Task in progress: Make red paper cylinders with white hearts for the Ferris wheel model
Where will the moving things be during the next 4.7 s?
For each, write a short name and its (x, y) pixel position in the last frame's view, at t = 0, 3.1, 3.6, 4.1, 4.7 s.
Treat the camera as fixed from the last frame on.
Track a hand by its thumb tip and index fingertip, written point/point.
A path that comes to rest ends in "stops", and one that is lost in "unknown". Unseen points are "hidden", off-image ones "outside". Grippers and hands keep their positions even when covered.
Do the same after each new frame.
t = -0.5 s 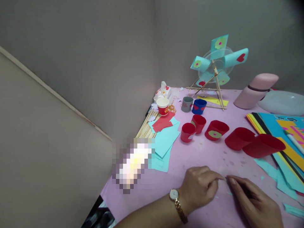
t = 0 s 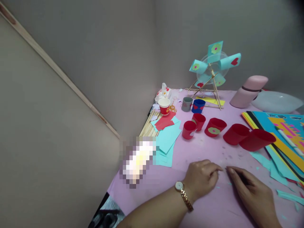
red and white paper cup: (164, 106) (182, 87) (186, 86) stops
red paper cylinder with white heart: (189, 130) (189, 130) (189, 130) (189, 130) (187, 124)
left hand: (216, 172)/(224, 172) (182, 90)/(181, 87) (181, 87)/(181, 82) (185, 106)/(185, 101) (186, 124)/(186, 123)

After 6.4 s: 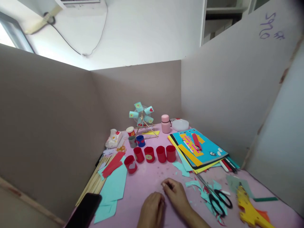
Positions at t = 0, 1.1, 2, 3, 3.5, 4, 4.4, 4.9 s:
red rectangular paper sheet: (113, 164) (131, 150) hidden (152, 186) (153, 189) (155, 187) (154, 187) (153, 189)
red paper cylinder with white heart: (131, 164) (131, 164) (131, 164) (131, 164) (132, 165) (143, 184) (142, 188) (144, 190)
left hand: (162, 201)/(165, 207) (129, 144)/(129, 145) unknown
right hand: (163, 182)/(162, 189) (161, 187)/(159, 191) (161, 189)/(159, 193) (166, 181)/(163, 184) (172, 177)/(170, 178) (170, 177)/(167, 179) (169, 178)/(167, 180) (159, 191)/(157, 175)

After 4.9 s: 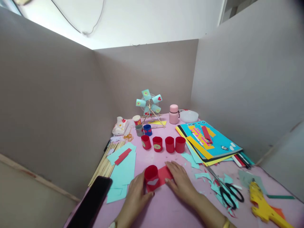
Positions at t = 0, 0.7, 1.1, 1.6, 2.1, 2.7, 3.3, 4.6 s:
red rectangular paper sheet: (161, 177) (164, 176) (169, 177) stops
red paper cylinder with white heart: (152, 177) (154, 177) (160, 177) (161, 174) (157, 175) stops
left hand: (150, 193)/(150, 173) (150, 189)/(149, 168) (154, 187)/(155, 167) (159, 185)/(158, 171) (154, 177)/(158, 179) (155, 177)/(160, 176) (156, 183)/(151, 166) (155, 189)/(156, 173)
right hand: (167, 178)/(165, 164) (166, 185)/(164, 164) (174, 184)/(171, 168) (173, 181)/(174, 168) (173, 182)/(174, 168) (174, 180)/(173, 167) (173, 182)/(174, 168) (172, 189)/(171, 169)

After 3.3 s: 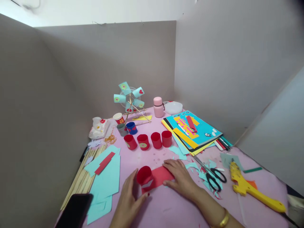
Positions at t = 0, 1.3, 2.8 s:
left hand: (144, 189)/(137, 171) (144, 194)/(144, 176) (146, 196)/(142, 176)
right hand: (163, 183)/(162, 166) (162, 190)/(159, 168) (163, 191)/(162, 167)

